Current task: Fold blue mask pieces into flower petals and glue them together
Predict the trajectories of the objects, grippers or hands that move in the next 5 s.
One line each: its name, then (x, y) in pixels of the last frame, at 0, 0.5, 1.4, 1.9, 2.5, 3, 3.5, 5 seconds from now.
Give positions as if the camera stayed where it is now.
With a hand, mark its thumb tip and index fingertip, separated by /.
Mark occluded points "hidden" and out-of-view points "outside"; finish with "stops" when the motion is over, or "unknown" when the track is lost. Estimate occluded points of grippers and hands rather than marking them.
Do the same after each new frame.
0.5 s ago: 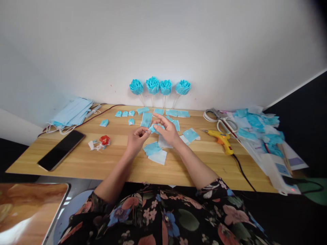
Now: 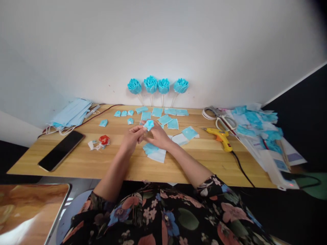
small folded blue mask petal: (149, 125) (133, 121) (130, 122) stops
larger folded blue mask petal: (103, 123) (103, 123) (103, 123) (103, 123) (107, 116) (143, 119) (156, 119) (157, 127)
left hand: (148, 128)/(145, 131) (133, 126)/(131, 129) (99, 117)/(101, 119) (104, 119)/(104, 121) (107, 113)/(104, 115) (140, 114)/(137, 116) (155, 127)/(150, 128) (156, 130)/(151, 133)
right hand: (143, 136)/(140, 126) (153, 118)/(148, 116) (125, 117)/(126, 120) (127, 113)/(128, 117) (150, 118)/(145, 118) (143, 127)/(144, 127) (155, 125)/(158, 128) (160, 123)/(154, 113)

